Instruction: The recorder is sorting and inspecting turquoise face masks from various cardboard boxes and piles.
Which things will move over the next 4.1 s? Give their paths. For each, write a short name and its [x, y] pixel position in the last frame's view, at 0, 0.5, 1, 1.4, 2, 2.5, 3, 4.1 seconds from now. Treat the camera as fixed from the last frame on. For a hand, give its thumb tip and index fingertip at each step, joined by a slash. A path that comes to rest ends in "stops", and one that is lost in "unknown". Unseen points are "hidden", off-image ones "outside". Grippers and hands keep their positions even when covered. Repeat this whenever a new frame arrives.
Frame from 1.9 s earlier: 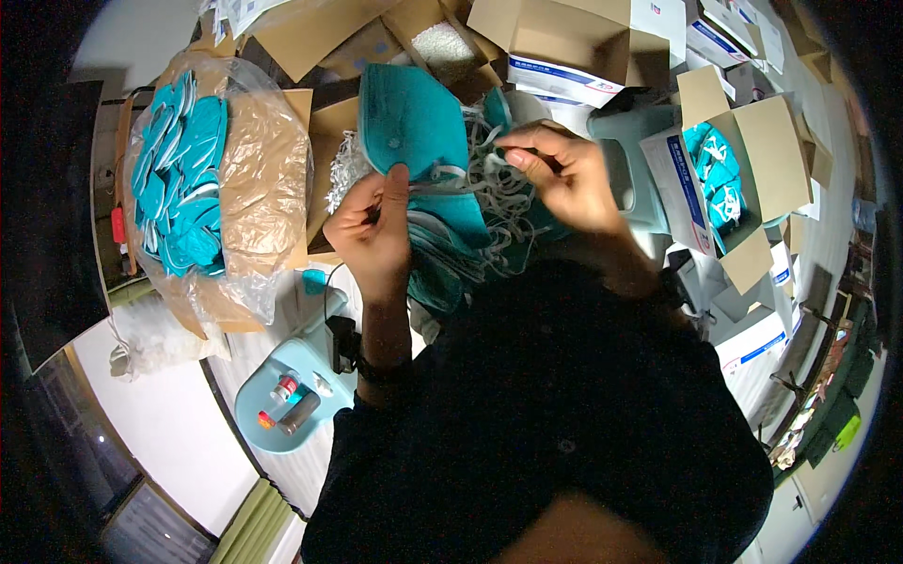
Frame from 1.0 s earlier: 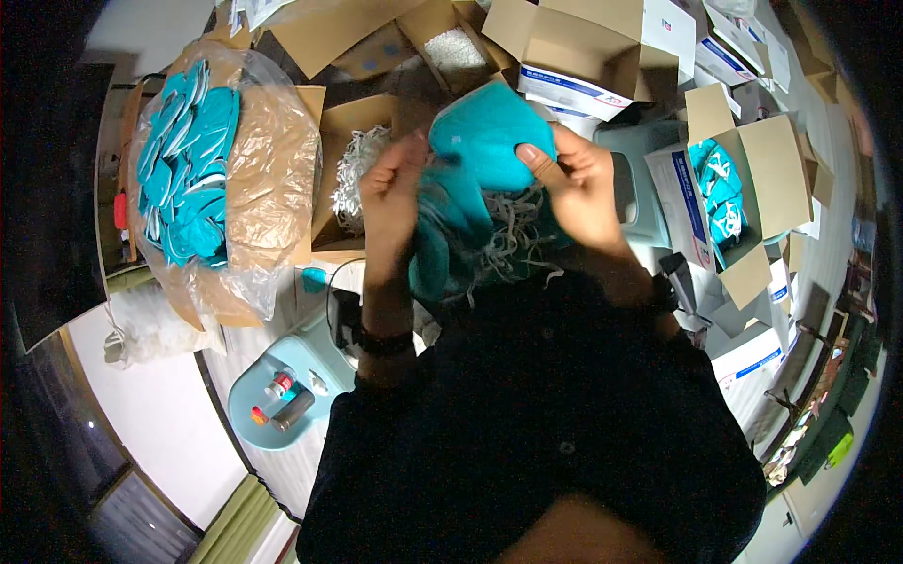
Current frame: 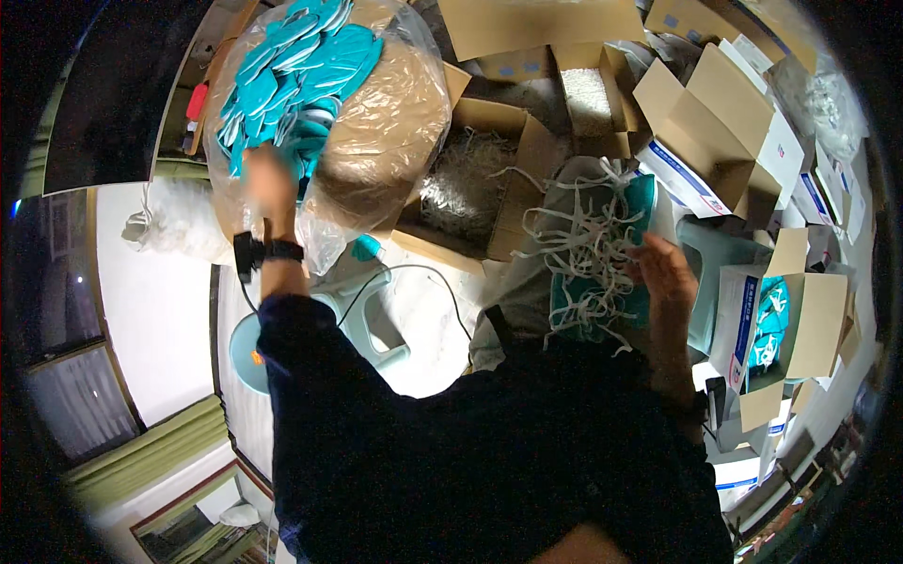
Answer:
stack of turquoise face masks: [286, 158] [276, 154] [296, 141] [297, 159] stops
turquoise face mask: [639, 204] [639, 204] [669, 208] [667, 255] [650, 266] [636, 233] [593, 213] [590, 313]
left hand: [281, 158]/[272, 143] [301, 168]/[307, 173] [335, 149]/[331, 146] [655, 287]/[650, 258] [621, 256]/[614, 252] [590, 223]/[584, 230] [561, 204]/[564, 202] [564, 295]/[572, 286]
right hand: [652, 257]/[650, 235] [685, 261]/[684, 252] [677, 203]/[676, 212] [678, 233]/[668, 248] [647, 291]/[650, 299] [648, 299]/[657, 278] [620, 328]/[625, 326] [653, 329]/[656, 317]

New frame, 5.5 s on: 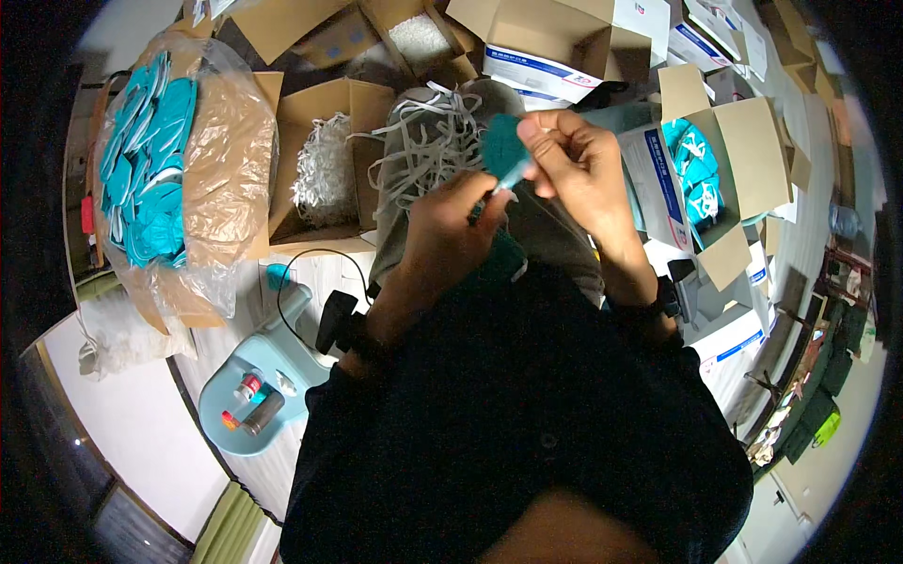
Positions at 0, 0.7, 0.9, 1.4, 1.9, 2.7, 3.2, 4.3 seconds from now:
turquoise face mask: [501, 259] [480, 271] [444, 257] [449, 274] [416, 278] [428, 273] [409, 242] hidden
turquoise face mask: [505, 151] [481, 169] [433, 154] [431, 163] [474, 152] [428, 172] [404, 145] [446, 299]
turquoise face mask: hidden hidden hidden hidden [488, 256] [488, 256] [488, 256] [432, 227]
left hand: [508, 201]/[494, 190] [483, 193]/[475, 186] [425, 170]/[429, 166] [449, 193]/[438, 173] [421, 185]/[418, 183] [413, 193]/[411, 188] [356, 184]/[352, 178] [447, 230]/[443, 244]
right hand: [530, 132]/[524, 136] [519, 152]/[524, 153] [526, 159]/[524, 158] [514, 178]/[505, 176] [510, 147]/[506, 141] [511, 134]/[514, 128] [452, 201]/[451, 195] [473, 238]/[478, 234]

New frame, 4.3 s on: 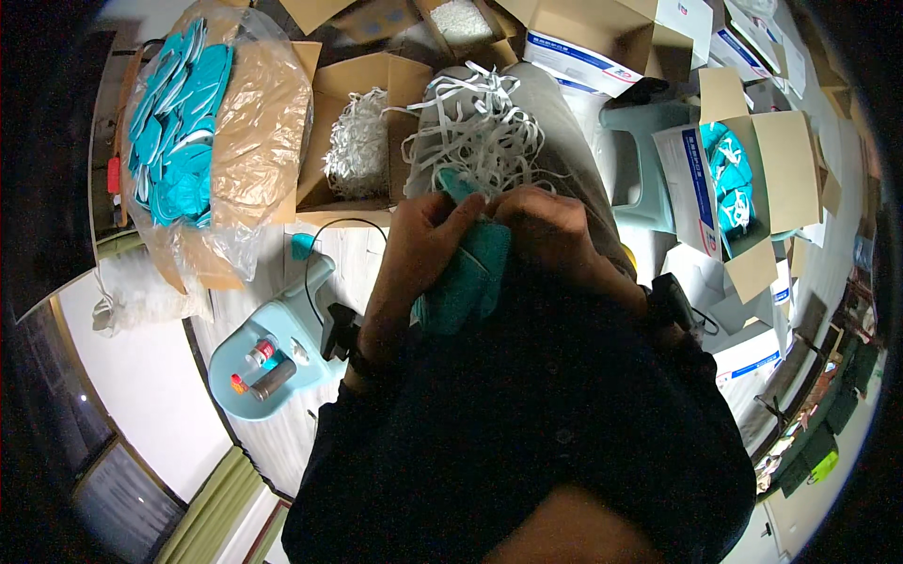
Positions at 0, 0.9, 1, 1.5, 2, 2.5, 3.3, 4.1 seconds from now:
turquoise face mask: [468, 275] [456, 293] [459, 295] [439, 287] hidden hidden hidden hidden
turquoise face mask: [459, 193] [478, 204] [475, 206] [492, 226] [500, 254] [477, 285] [438, 262] [451, 282]
bundle of white elastic straps: [477, 130] [477, 130] [477, 130] [477, 130] [477, 130] [477, 130] [487, 137] [531, 81]
left hand: [475, 205]/[471, 220] [456, 227]/[456, 231] [461, 228]/[459, 231] [436, 242]/[446, 225] [452, 251]/[471, 233] [447, 277]/[462, 258] [389, 210]/[429, 215] [462, 310]/[480, 271]
right hand: [501, 216]/[506, 211] [495, 178]/[491, 156] [486, 187]/[481, 172] [513, 182]/[483, 161] [497, 228]/[496, 221] [472, 241]/[450, 223] [465, 64]/[463, 50] [524, 116]/[514, 92]

